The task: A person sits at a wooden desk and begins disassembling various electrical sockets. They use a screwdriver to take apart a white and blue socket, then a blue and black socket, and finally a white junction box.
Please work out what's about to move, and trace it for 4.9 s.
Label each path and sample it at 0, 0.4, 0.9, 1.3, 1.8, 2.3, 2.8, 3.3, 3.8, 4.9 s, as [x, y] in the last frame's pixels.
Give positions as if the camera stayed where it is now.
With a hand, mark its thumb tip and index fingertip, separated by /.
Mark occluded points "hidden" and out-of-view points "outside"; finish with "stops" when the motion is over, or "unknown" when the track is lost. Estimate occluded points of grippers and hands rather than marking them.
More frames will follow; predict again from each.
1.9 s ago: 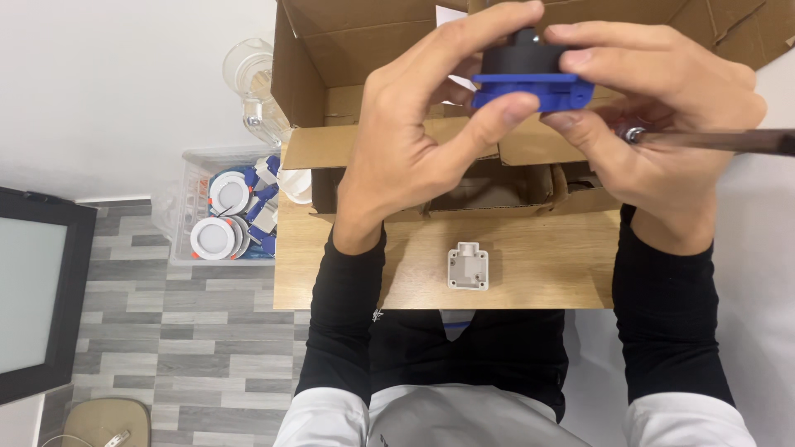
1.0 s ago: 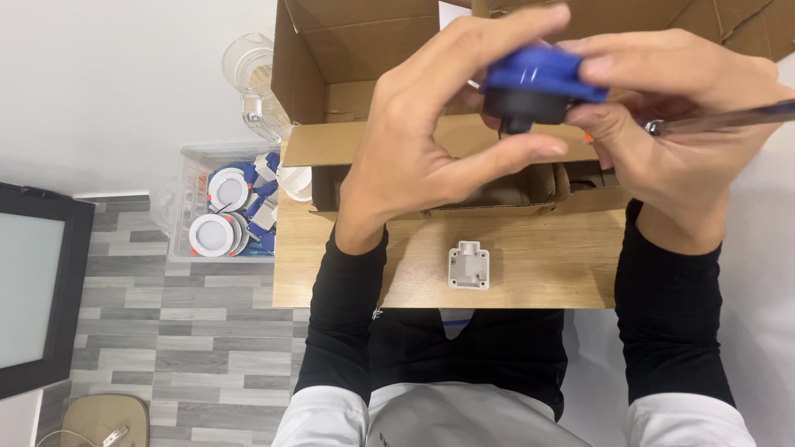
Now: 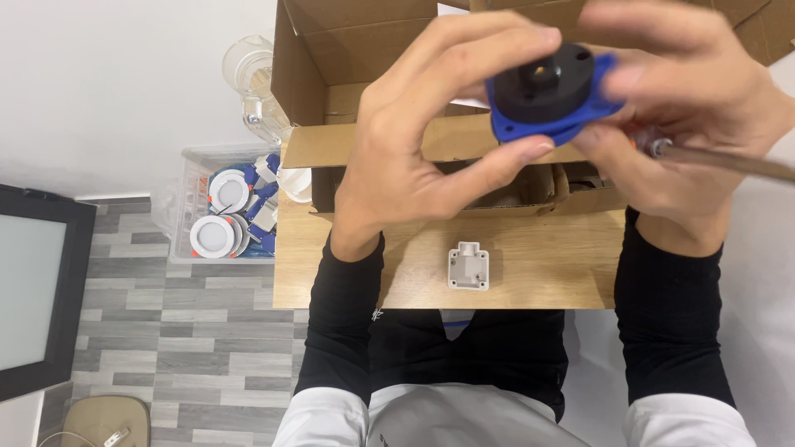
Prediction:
blue and black socket: [549, 92] [555, 80] [552, 85] [557, 82] [551, 86] [546, 87] [562, 102] [532, 93] [327, 29] hidden
white junction box: [468, 267] [468, 267] [468, 267] [468, 267] [468, 267] [468, 267] [468, 267] [468, 267] [461, 273] [469, 223]
orange-handled screwdriver: [668, 150] [655, 146] [666, 156] [661, 147] [659, 145] [659, 170] [665, 168] [696, 194] [471, 284] [506, 246]
left hand: [550, 137]/[545, 41] [543, 132]/[547, 48] [524, 123]/[540, 68] [533, 141]/[530, 32] [528, 119]/[550, 89] [544, 138]/[542, 55] [545, 165]/[543, 40] [516, 133]/[520, 48] [343, 61]/[308, 10] [434, 70]/[401, 6]
right hand: [572, 124]/[608, 76] [579, 112]/[619, 35] [608, 111]/[626, 2] [569, 108]/[605, 57] [590, 110]/[604, 13] [559, 136]/[584, 109] [576, 137]/[612, 91] [567, 127]/[563, 135] [455, 298]/[458, 273] [500, 266]/[457, 221]

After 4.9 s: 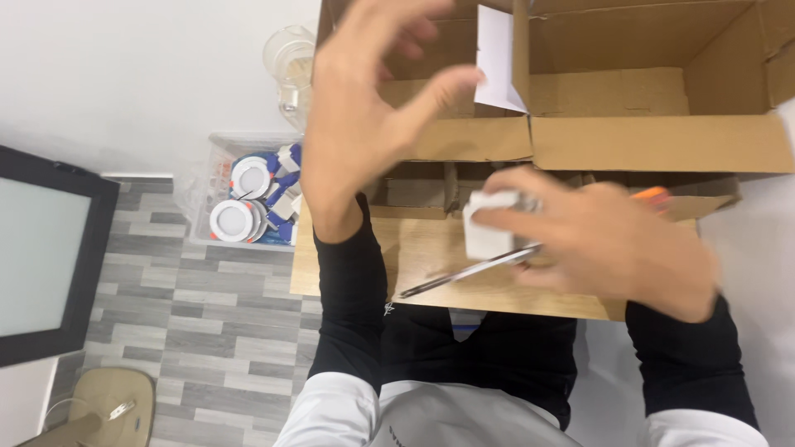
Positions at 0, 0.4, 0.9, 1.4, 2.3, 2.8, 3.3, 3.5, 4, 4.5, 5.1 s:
white junction box: [494, 225] [573, 188] [586, 182] [590, 174] [530, 165] [566, 154] [585, 166] [561, 166] [564, 101] [587, 79] [582, 54]
orange-handled screwdriver: [528, 251] [655, 245] [711, 253] [721, 273] [698, 259] [688, 237] [676, 279] [703, 262] [707, 198] [734, 178] [666, 115]
left hand: [478, 72]/[452, 8] [589, 249]/[608, 103] [587, 244]/[629, 103] [561, 241]/[634, 79] [549, 253]/[533, 122] [564, 243]/[559, 179] [561, 185]/[582, 139] [542, 230]/[591, 83] [538, 160]/[562, 100] [583, 119]/[588, 27] [562, 82]/[576, 18]
right hand: [520, 271]/[481, 222] [553, 236]/[594, 153] [590, 222]/[672, 141] [592, 227]/[678, 170] [580, 228]/[703, 153] [586, 193]/[684, 149] [620, 203]/[640, 200] [583, 244]/[700, 146] [628, 132]/[672, 104] [648, 141]/[713, 60] [600, 88]/[641, 66]

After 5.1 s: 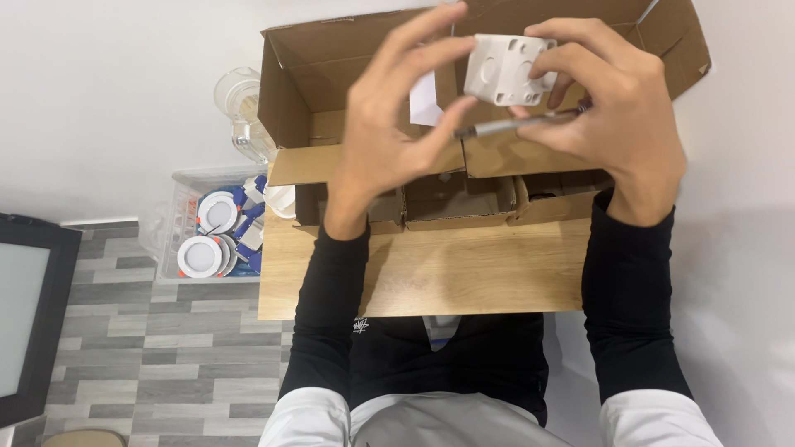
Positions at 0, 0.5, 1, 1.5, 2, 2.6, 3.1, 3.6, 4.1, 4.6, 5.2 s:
white junction box: [509, 71] [486, 126] [486, 126] [486, 126] [486, 126] [486, 126] [486, 126] hidden hidden hidden hidden
orange-handled screwdriver: [565, 117] [551, 96] [551, 148] [480, 269] [539, 258] [532, 256] [551, 255] stops
white and blue socket: hidden hidden hidden hidden [245, 238] [191, 287] [404, 297] [446, 290] [449, 288] stops
small white threaded cap: hidden hidden hidden hidden hidden hidden [391, 304] [445, 287] stops
left hand: [473, 95]/[470, 42] [364, 69]/[360, 41] [187, 212]/[183, 203] [227, 251]/[216, 243] [254, 236]/[235, 231] [206, 293]/[175, 274] [408, 317]/[405, 283] [452, 299]/[462, 275] [465, 296]/[456, 278] [468, 295]/[454, 281] [473, 301]/[469, 278]
right hand: [513, 99]/[539, 78] [512, 94]/[541, 88] [531, 151]/[519, 143] [485, 275]/[476, 265] [536, 254]/[527, 245] [531, 255]/[528, 250] [430, 317]/[435, 269] [450, 310]/[459, 267] [450, 300]/[459, 265] stops

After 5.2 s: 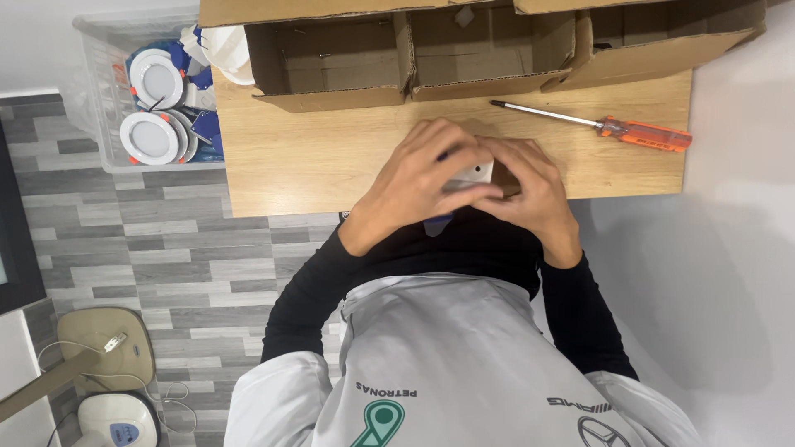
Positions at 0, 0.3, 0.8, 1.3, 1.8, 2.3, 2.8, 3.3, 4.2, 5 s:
orange-handled screwdriver: [596, 124] [596, 124] [596, 124] [596, 124] [596, 124] [596, 124] [596, 124] [599, 130] [571, 196] [562, 193]
white and blue socket: [467, 169] [470, 177] [471, 169] [466, 171] [459, 170] [459, 171] [462, 183] [449, 172] [435, 157] [437, 155]
small white threaded cap: [478, 168] [476, 167] [472, 166] [474, 146] [418, 103] [437, 81] [457, 60] stops
left hand: [496, 188]/[494, 159] [466, 178]/[496, 178] [500, 185]/[481, 159] [481, 153]/[472, 153] [448, 109]/[442, 97] [447, 70]/[448, 79] [482, 203]/[493, 203] [435, 198]/[476, 160] [453, 179]/[434, 139] [458, 177]/[434, 135]
right hand: [460, 187]/[481, 143] [460, 188]/[479, 140] [459, 184]/[480, 145] [458, 190]/[477, 141] [455, 192]/[478, 143] [453, 192]/[477, 143] [479, 212]/[508, 138] [628, 148]/[630, 126] [635, 205]/[632, 195] [626, 192]/[615, 192]

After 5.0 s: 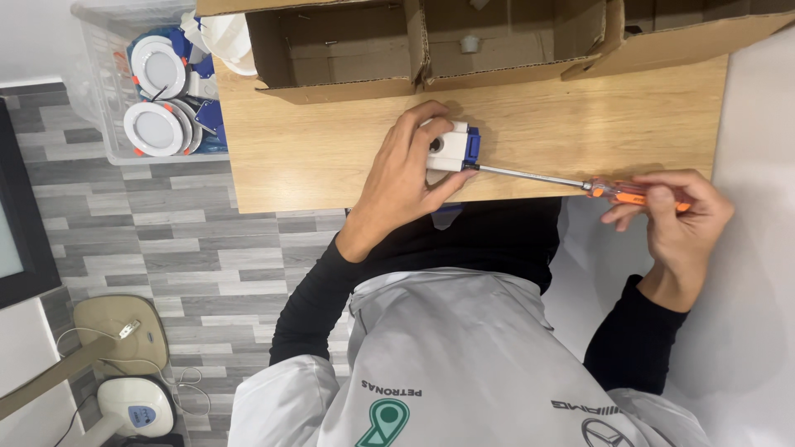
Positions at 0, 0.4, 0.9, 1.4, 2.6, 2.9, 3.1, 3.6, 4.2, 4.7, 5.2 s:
right hand: [654, 185]/[641, 184] [630, 201]/[648, 197] [637, 184]/[633, 179] [659, 176]/[638, 166] [624, 199]/[648, 189] [642, 173]/[637, 178] [635, 190]/[645, 180] [648, 170]/[633, 174] [670, 177]/[643, 156] [643, 199]/[661, 186] [645, 188]/[644, 180]

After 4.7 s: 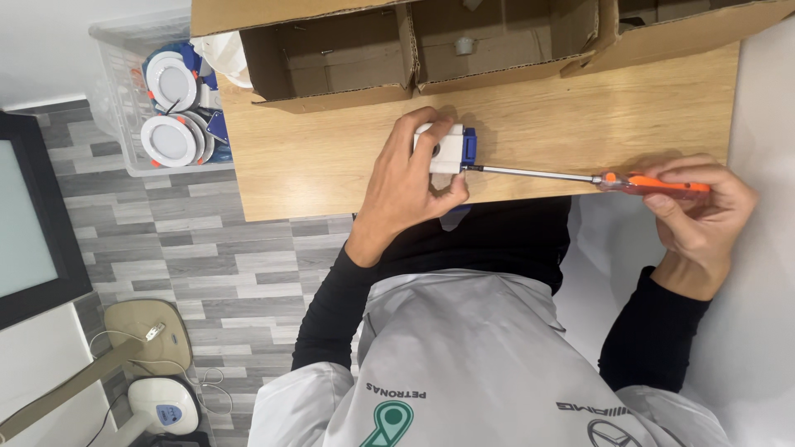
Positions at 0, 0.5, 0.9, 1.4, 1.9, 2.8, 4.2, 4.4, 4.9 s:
orange-handled screwdriver: [595, 179] [595, 182] [595, 181] [602, 186] [606, 190] [636, 152] [601, 187] stops
white and blue socket: [448, 149] [449, 149] [449, 149] [451, 150] [450, 154] [444, 157] [453, 169] stops
small metal screw: [472, 168] [473, 167] [476, 170] [475, 171] [437, 135] [362, 65] stops
left hand: [460, 169]/[448, 122] [462, 168]/[448, 122] [462, 170]/[449, 121] [470, 168]/[453, 121] [480, 171]/[484, 170] [460, 171]/[439, 136] [483, 199]/[479, 155] stops
right hand: [649, 197]/[668, 183] [650, 186]/[649, 177] [637, 202]/[649, 195] [661, 194]/[656, 182] [679, 202]/[668, 184] [684, 186]/[691, 164] [676, 194]/[675, 184] [675, 192]/[674, 182] [674, 189]/[664, 177]

